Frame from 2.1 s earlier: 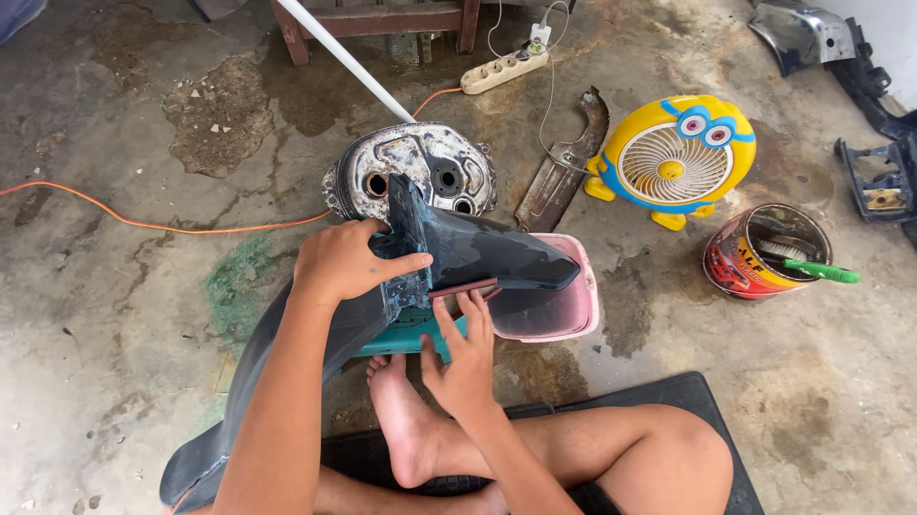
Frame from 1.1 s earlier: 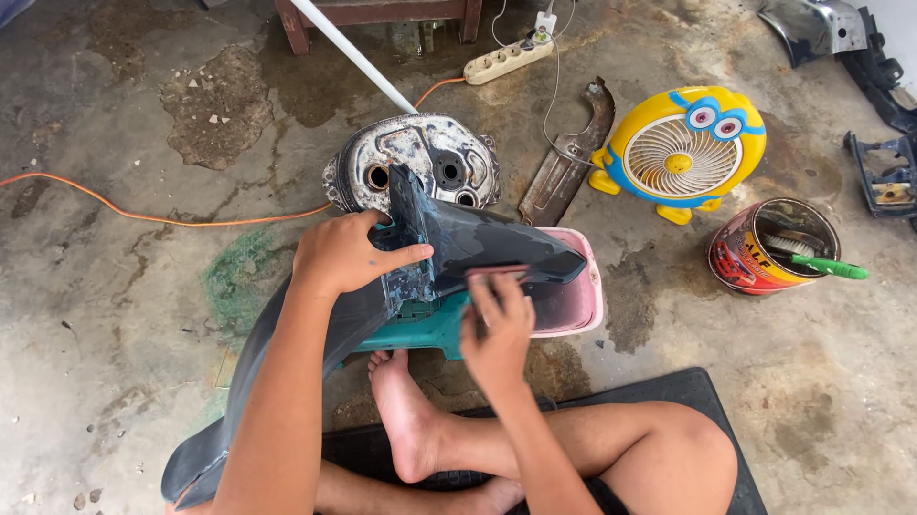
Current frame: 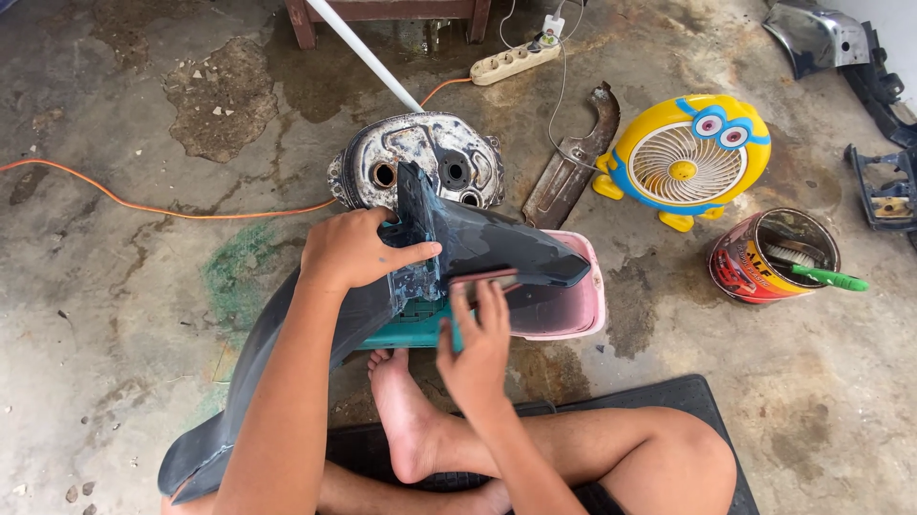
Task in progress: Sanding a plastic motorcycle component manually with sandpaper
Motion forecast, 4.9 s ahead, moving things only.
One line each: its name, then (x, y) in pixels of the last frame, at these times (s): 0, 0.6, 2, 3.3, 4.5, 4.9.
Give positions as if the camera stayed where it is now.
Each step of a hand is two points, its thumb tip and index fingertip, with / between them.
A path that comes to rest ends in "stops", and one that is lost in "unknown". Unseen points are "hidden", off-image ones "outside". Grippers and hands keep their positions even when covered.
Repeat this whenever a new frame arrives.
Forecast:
dark grey plastic motorcycle fender: (397, 275) (396, 276) (397, 275) (378, 281) stops
folded reddish-brown sandpaper: (484, 280) (472, 284) (493, 275) (477, 307) (461, 307) (474, 296)
left hand: (439, 252)/(393, 222) (437, 250)/(393, 221) (438, 250)/(392, 219) (418, 287)/(408, 228) (400, 278)/(412, 229) (395, 305)/(403, 230)
right hand: (445, 323)/(447, 288) (443, 326)/(439, 292) (465, 313)/(464, 281) (465, 323)/(459, 309) (452, 326)/(452, 314) (473, 312)/(472, 304)

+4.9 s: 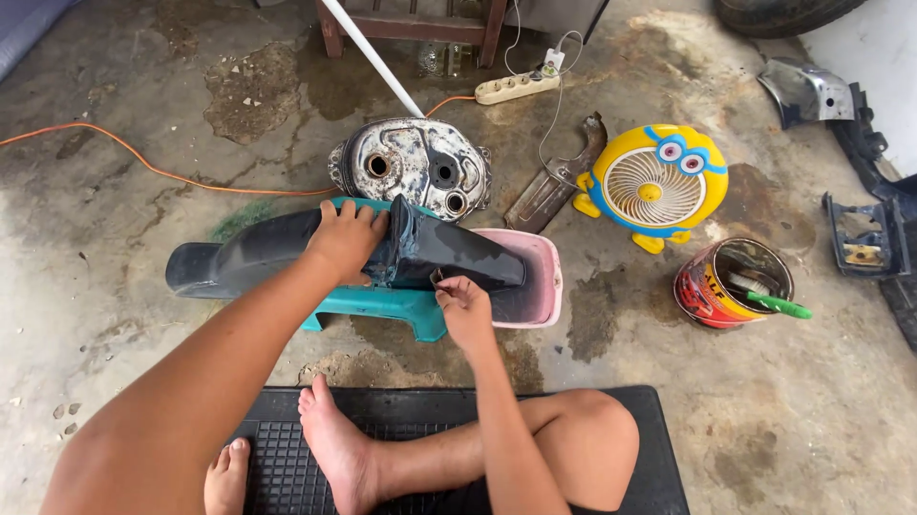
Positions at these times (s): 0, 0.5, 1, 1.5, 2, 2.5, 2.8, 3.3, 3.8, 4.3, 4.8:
dark grey plastic motorcycle fender: (358, 255) (358, 231) (358, 212) (364, 208) (367, 213) (365, 231) stops
folded reddish-brown sandpaper: (438, 279) (495, 283) (499, 299) (493, 300) (500, 287) (500, 295) (500, 288) (458, 247) (430, 248) (446, 247) (470, 245)
left hand: (368, 278)/(383, 213) (369, 247)/(368, 196) (369, 230)/(368, 193) (377, 225)/(376, 187) (381, 230)/(372, 202) (385, 243)/(370, 201) (385, 244)/(368, 200) (386, 246)/(369, 203) (387, 246)/(371, 204) (384, 248)/(366, 211) (384, 253)/(367, 212)
right hand: (436, 293)/(436, 285) (498, 281)/(503, 271) (497, 300)/(491, 291) (490, 302)/(490, 297) (492, 285)/(493, 280) (491, 297)/(495, 289) (490, 296)/(491, 284) (443, 274)/(435, 248) (410, 276)/(398, 252) (416, 280)/(421, 249) (436, 273)/(450, 242)

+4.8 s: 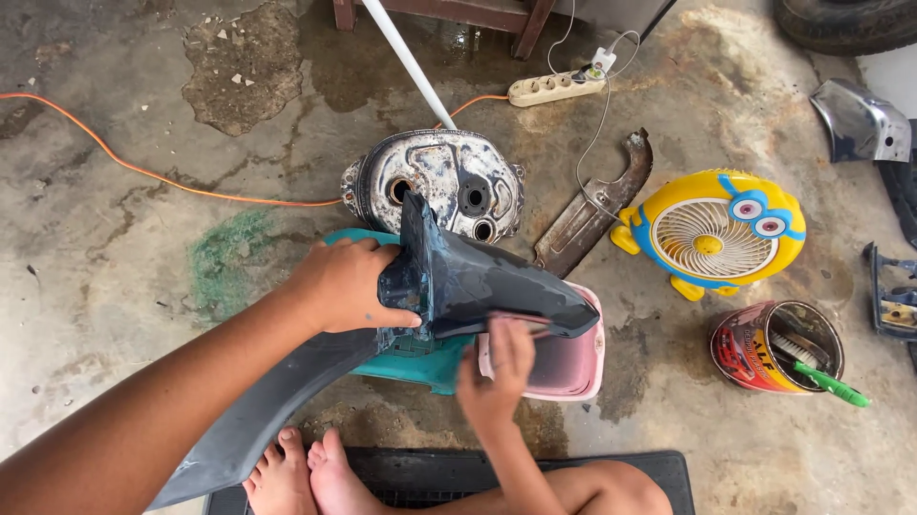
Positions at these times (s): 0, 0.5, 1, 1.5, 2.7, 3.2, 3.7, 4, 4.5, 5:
folded reddish-brown sandpaper: (519, 322) (539, 321) (534, 323) (519, 324) (528, 320) (530, 320) (516, 316) (502, 313) (522, 313) (468, 324)
left hand: (415, 325)/(393, 265) (417, 325)/(395, 263) (416, 326)/(394, 263) (415, 322)/(392, 265) (417, 314)/(395, 248) (417, 312)/(396, 248) (416, 308)/(393, 247) (417, 306)/(394, 245) (421, 309)/(396, 249) (416, 314)/(389, 255)
right hand: (473, 347)/(498, 320) (496, 341)/(521, 317) (476, 346)/(516, 318) (453, 346)/(500, 319) (479, 353)/(505, 315) (485, 349)/(503, 314) (469, 349)/(486, 308) (464, 349)/(470, 308) (481, 345)/(495, 306) (418, 366)/(432, 325)

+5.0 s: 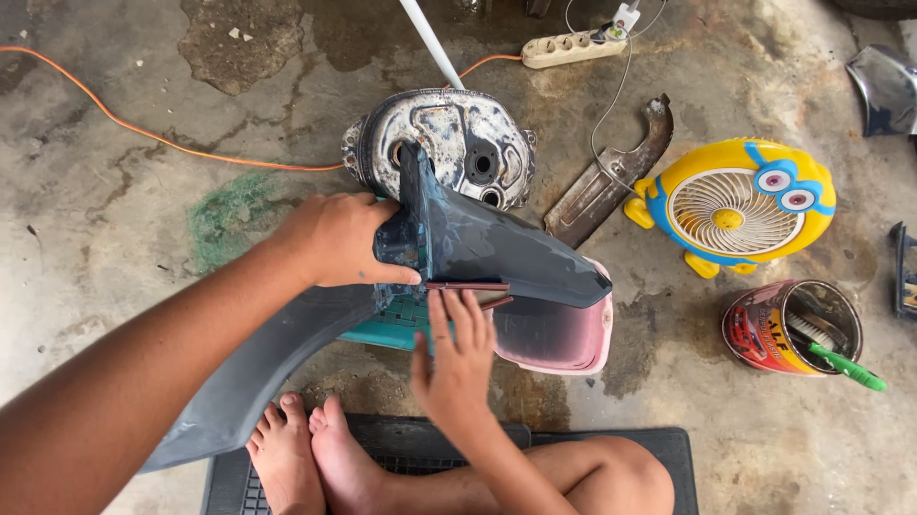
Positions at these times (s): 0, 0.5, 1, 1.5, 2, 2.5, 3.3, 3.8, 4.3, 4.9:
folded reddish-brown sandpaper: (470, 292) (470, 290) (480, 280) (473, 281) (476, 279) (482, 294) (483, 292) (480, 276) (481, 279) (487, 301)
right hand: (417, 334)/(432, 293) (421, 341)/(430, 292) (431, 337)/(449, 279) (437, 331)/(436, 288) (438, 331)/(438, 286) (442, 345)/(446, 302) (444, 344)/(445, 299) (438, 326)/(442, 281) (438, 329)/(443, 285) (442, 348)/(452, 305)

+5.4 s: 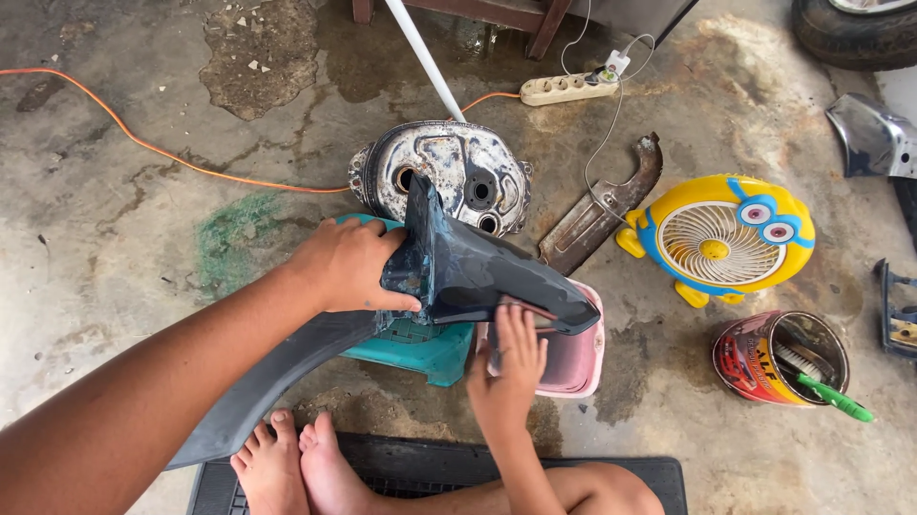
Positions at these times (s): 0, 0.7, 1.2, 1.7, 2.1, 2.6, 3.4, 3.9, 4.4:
folded reddish-brown sandpaper: (527, 313) (501, 309) (468, 318) (467, 318) (466, 322) (475, 317) stops
right hand: (484, 351)/(503, 308) (444, 345)/(475, 302) (415, 363)/(430, 326) (422, 365)/(433, 324) (415, 369)/(433, 330) (430, 364)/(449, 323) (413, 376)/(438, 328) (412, 377)/(439, 326) (429, 366)/(444, 327)

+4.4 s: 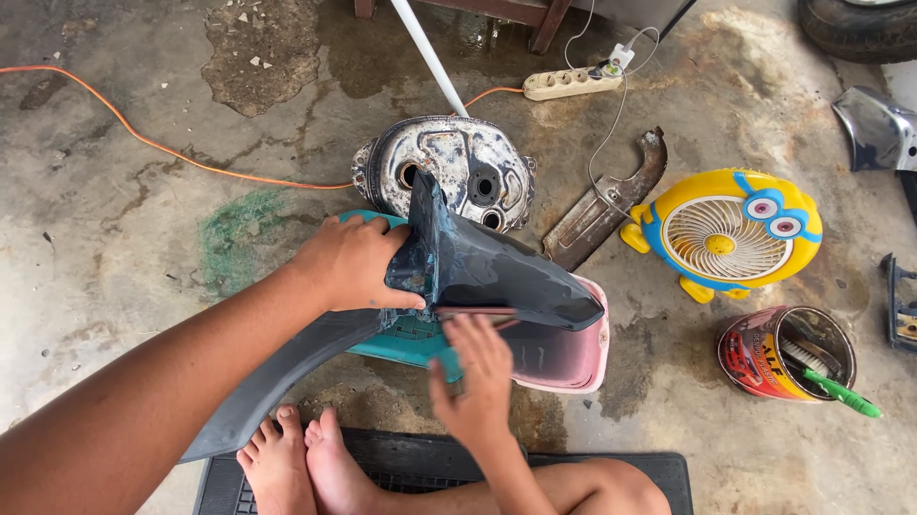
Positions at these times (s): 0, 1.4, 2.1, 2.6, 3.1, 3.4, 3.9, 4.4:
folded reddish-brown sandpaper: (479, 316) (478, 315) (539, 316) (533, 315) (529, 320) (568, 322) (569, 318) (566, 309)
right hand: (433, 362)/(449, 322) (437, 357)/(462, 318) (473, 338)/(523, 305) (462, 345)/(513, 300) (456, 351)/(504, 308) (510, 338)/(552, 313) (498, 341)/(555, 304) (504, 331)/(557, 296)

